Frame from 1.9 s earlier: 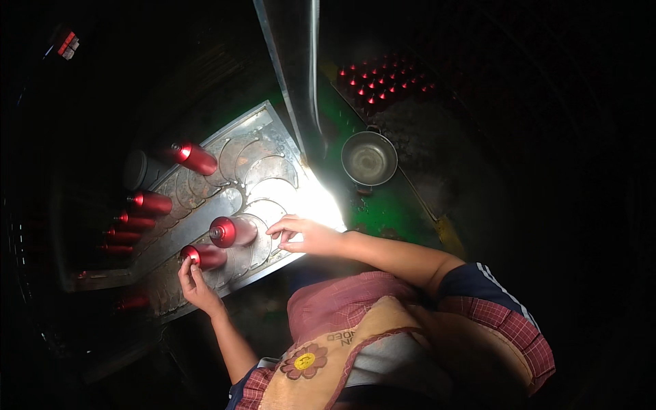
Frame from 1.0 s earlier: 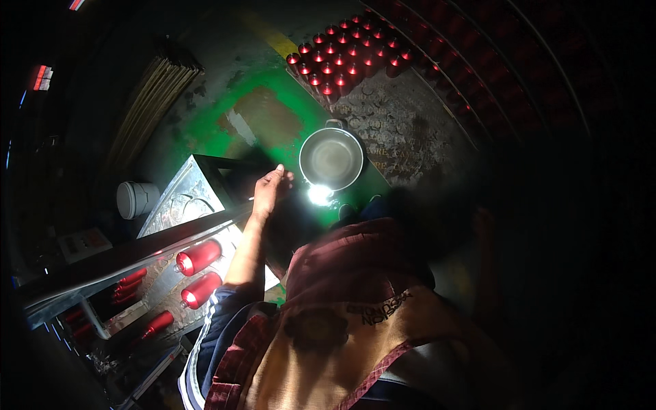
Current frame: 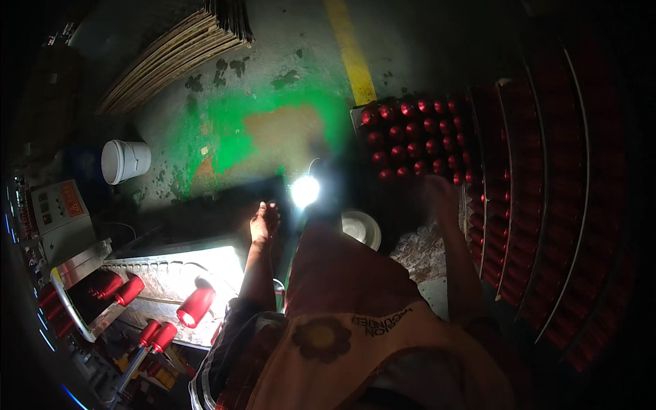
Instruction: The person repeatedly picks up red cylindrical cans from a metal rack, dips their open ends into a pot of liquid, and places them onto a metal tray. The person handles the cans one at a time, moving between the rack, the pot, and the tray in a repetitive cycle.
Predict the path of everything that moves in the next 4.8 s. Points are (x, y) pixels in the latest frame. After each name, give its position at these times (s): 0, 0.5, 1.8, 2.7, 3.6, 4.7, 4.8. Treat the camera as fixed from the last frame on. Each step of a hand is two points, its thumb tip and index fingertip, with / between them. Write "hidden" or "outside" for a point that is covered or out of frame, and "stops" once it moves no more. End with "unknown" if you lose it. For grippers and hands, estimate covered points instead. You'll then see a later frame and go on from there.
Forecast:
red metal can: hidden hidden (385, 201) (380, 194) (440, 212) (487, 226) (487, 253)
red metal can: hidden hidden (401, 202) (393, 193) (486, 258) (468, 357) (449, 376)
left hand: (259, 199)/(269, 203) (247, 211)/(254, 207) (301, 146)/(299, 154) (366, 207)/(372, 201) (443, 184)/(447, 192) (493, 237)/(487, 246) (489, 265)/(482, 270)
right hand: (425, 182)/(424, 173) (448, 171)/(447, 165) (384, 257)/(384, 248) (372, 199)/(376, 189) (469, 273)/(467, 265) (456, 337)/(456, 344) (438, 356)/(435, 362)

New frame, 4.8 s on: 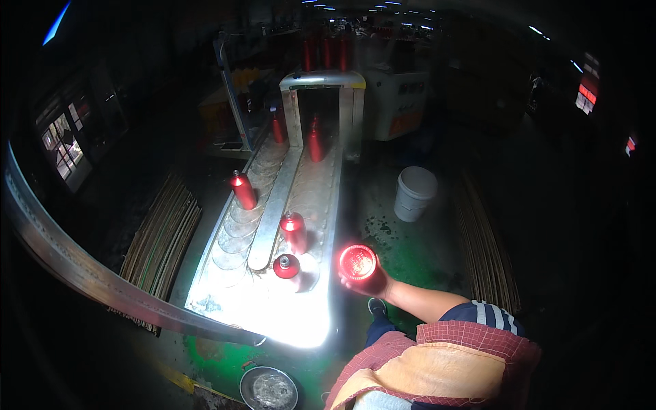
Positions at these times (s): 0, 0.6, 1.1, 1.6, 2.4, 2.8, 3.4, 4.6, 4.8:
red metal can: (255, 407) (284, 176) (316, 166) (325, 156) hidden hidden hidden hidden hidden
red metal can: (361, 268) (392, 186) (341, 108) (321, 124) hidden hidden hidden hidden hidden
red metal can: hidden hidden hidden hidden outside outside outside (282, 376) (304, 394)
left hand: (240, 387)/(243, 373) (274, 152)/(264, 143) (320, 161)/(322, 153) (301, 187)/(299, 186) (416, 374)/(411, 373) outside outside outside outside
right hand: (345, 283)/(341, 265) (408, 190)/(393, 193) (357, 123)/(358, 114) (321, 141)/(315, 132) (383, 319)/(377, 327) (363, 396)/(352, 404) outside (270, 393)/(267, 396) (285, 384)/(280, 389)

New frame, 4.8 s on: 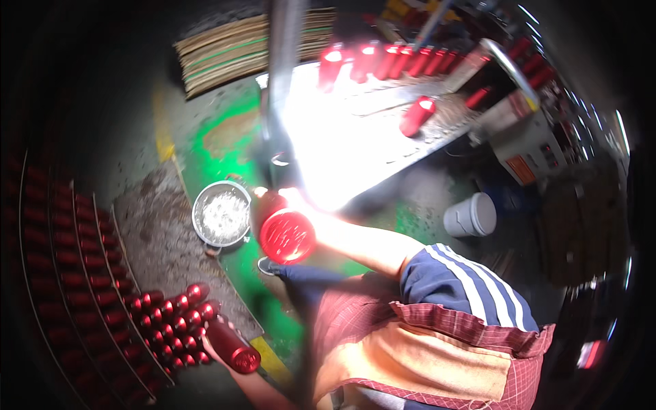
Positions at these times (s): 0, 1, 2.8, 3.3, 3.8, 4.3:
red metal can: (232, 346) (434, 96) hidden hidden hidden hidden
red metal can: (283, 227) (466, 98) hidden hidden hidden hidden
red metal can: hidden hidden (260, 342) (254, 329) (184, 255) (206, 330)
red metal can: hidden hidden (215, 278) (234, 238) (235, 161) (282, 179)
left hand: (210, 337)/(213, 327) (437, 107)/(436, 97) (267, 332)/(258, 341) (248, 347)/(243, 339) (185, 241)/(185, 227) (186, 303)/(198, 287)
right hand: (278, 200)/(265, 201) (465, 95)/(469, 86) (222, 288)/(211, 290) (229, 223)/(229, 218) (225, 170)/(207, 175) (307, 160)/(277, 170)

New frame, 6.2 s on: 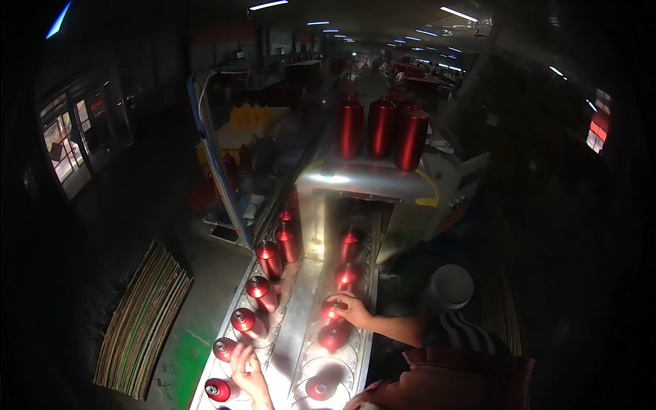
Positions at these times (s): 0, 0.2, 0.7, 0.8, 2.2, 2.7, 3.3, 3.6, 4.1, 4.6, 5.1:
left hand: (258, 359)/(251, 350) (316, 372)/(315, 363) (320, 338)/(314, 332) (322, 338)/(317, 332) unknown
right hand: (332, 312)/(328, 303) (333, 295)/(335, 282) (405, 304)/(409, 291) (415, 312)/(417, 298) unknown

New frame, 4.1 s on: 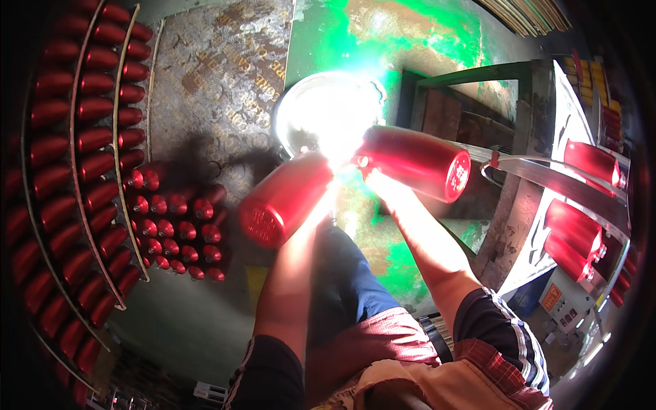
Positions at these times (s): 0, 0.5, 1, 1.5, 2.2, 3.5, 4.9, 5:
red metal can: (288, 199) (283, 372) (360, 392) (594, 296) (616, 193) hidden hidden hidden
red metal can: (414, 162) (469, 362) (541, 343) (613, 204) (610, 192) hidden hidden hidden
red metal can: hidden hidden hidden hidden hidden hidden (244, 281) (253, 271)
red metal can: hidden hidden hidden hidden hidden hidden (304, 256) (323, 249)
left hand: (321, 177)/(321, 164) (241, 353)/(275, 336) (327, 384)/(353, 372) unknown
right hand: (355, 166)/(350, 166) (496, 311)/(479, 305) (559, 314)/(559, 297) (609, 192)/(614, 187) (602, 236)/(606, 230) (292, 303)/(276, 295) (322, 235)/(317, 216) (343, 217)/(330, 204)

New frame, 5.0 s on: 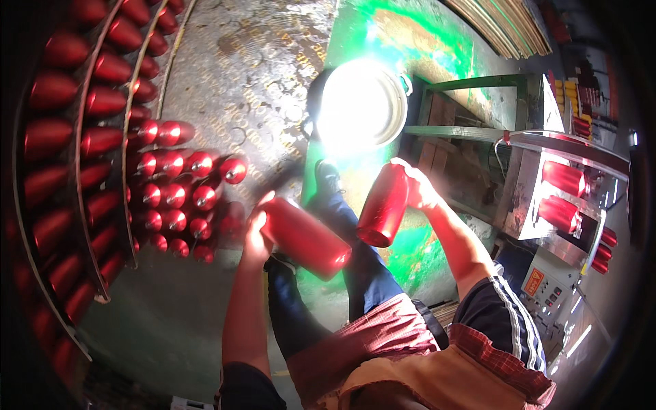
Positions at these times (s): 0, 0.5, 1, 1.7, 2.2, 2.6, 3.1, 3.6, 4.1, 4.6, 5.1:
red metal can: (303, 237) (343, 156) (291, 125) (266, 103) stops
red metal can: (384, 204) (430, 138) (377, 79) (304, 74) stops
red metal can: hidden hidden hidden (230, 214) (234, 218) (245, 226) (364, 158) (374, 149) (282, 177) (256, 160) hidden
red metal can: hidden hidden hidden (233, 170) (235, 167) (264, 160) (430, 140) (430, 141) (334, 129) (298, 134) (280, 147)
left hand: (266, 211)/(273, 192) (348, 133)/(363, 132) (276, 105)/(268, 94) (269, 138)/(267, 128) (257, 225)/(247, 215) (258, 233)/(247, 223) (342, 133)/(355, 128) (369, 132)/(382, 132) (277, 172)/(269, 160) (276, 166)/(272, 155) (232, 192)/(220, 180)
right hand: (405, 169)/(387, 162) (395, 123)/(392, 133) (403, 71)/(398, 60) (301, 88)/(292, 71) (250, 185)/(229, 181) (277, 169)/(264, 155) (432, 137)/(423, 134) (430, 123)/(421, 124) (354, 131)/(347, 110) (300, 148)/(288, 134) (233, 174)/(208, 176)

